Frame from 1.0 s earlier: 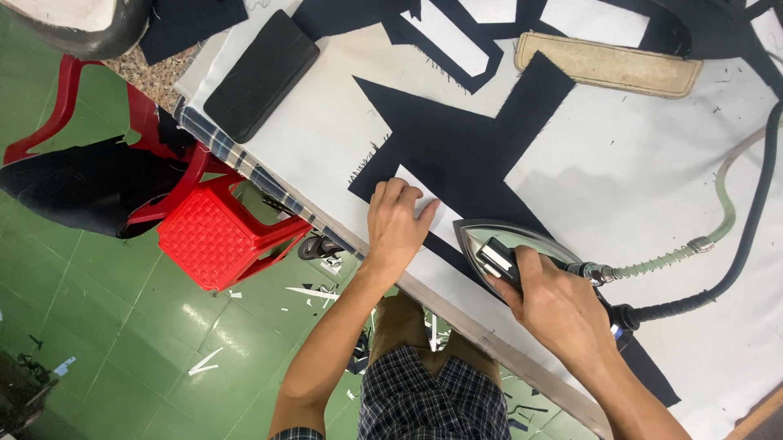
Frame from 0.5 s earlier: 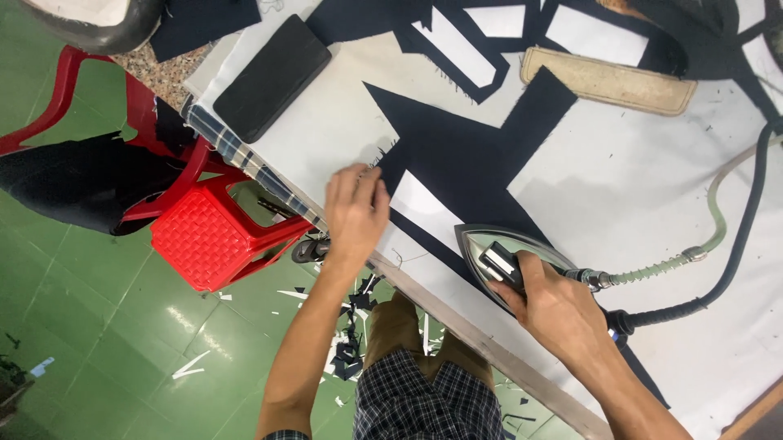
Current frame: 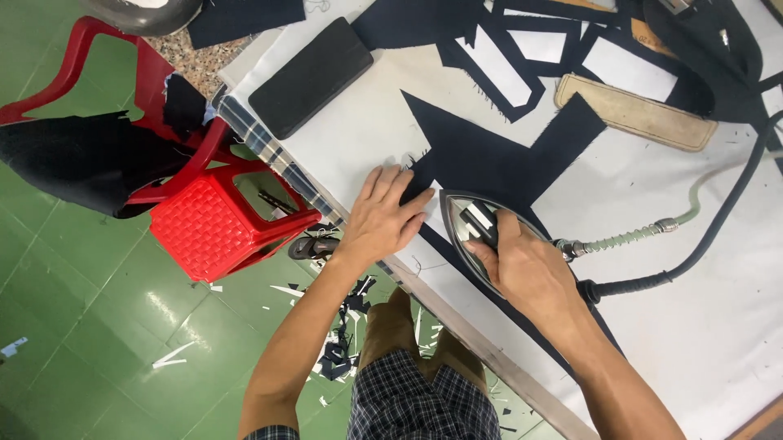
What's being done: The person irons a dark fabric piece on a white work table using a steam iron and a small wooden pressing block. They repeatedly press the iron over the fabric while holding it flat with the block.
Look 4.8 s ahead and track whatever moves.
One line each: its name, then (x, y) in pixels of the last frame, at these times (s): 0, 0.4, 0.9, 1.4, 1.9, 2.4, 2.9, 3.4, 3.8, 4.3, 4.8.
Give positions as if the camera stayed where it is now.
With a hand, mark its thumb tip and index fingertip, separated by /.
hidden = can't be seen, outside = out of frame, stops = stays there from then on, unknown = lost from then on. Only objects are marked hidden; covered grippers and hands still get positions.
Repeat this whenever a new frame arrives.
steam iron: (505, 248) (509, 253) (486, 230) (462, 216) (467, 228) stops
dark rectangular pressing block: (311, 78) (311, 78) (311, 78) (319, 103) (477, 333) (538, 297) stops
left hand: (425, 212)/(431, 192) (424, 211)/(431, 189) (377, 150)/(364, 112) (336, 137)/(306, 97) (482, 358)/(482, 324) (545, 327)/(576, 308) (562, 345)/(574, 307) stops
right hand: (472, 249)/(501, 223) (476, 254)/(507, 233) (449, 232)/(482, 210) (438, 209)/(443, 172) (428, 215)/(454, 191) stops

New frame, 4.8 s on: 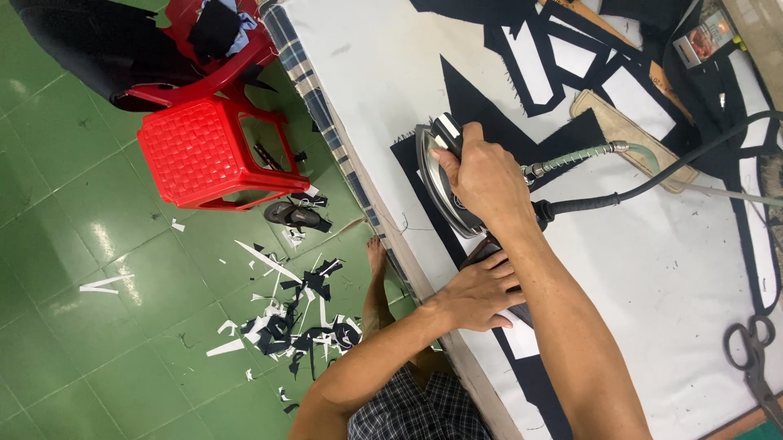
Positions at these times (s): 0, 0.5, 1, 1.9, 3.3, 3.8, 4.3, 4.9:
steam iron: (462, 180) (462, 178) (478, 192) (570, 356) (580, 381) stops
dark rectangular pressing block: (504, 282) (493, 302) (370, 162) (462, 197) (448, 183) (440, 156) (465, 211) (465, 210)
left hand: (513, 326)/(538, 295) (492, 326)/(513, 298) (376, 192)/(362, 151) (429, 218)/(482, 195) (414, 190)/(466, 171) (410, 174)/(463, 144) (431, 224)/(484, 198) (430, 223)/(484, 196)
right hand: (436, 152)/(466, 144) (438, 151)/(466, 146) (451, 166)/(476, 163) (531, 358)/(554, 335) (544, 364)/(564, 354) stops

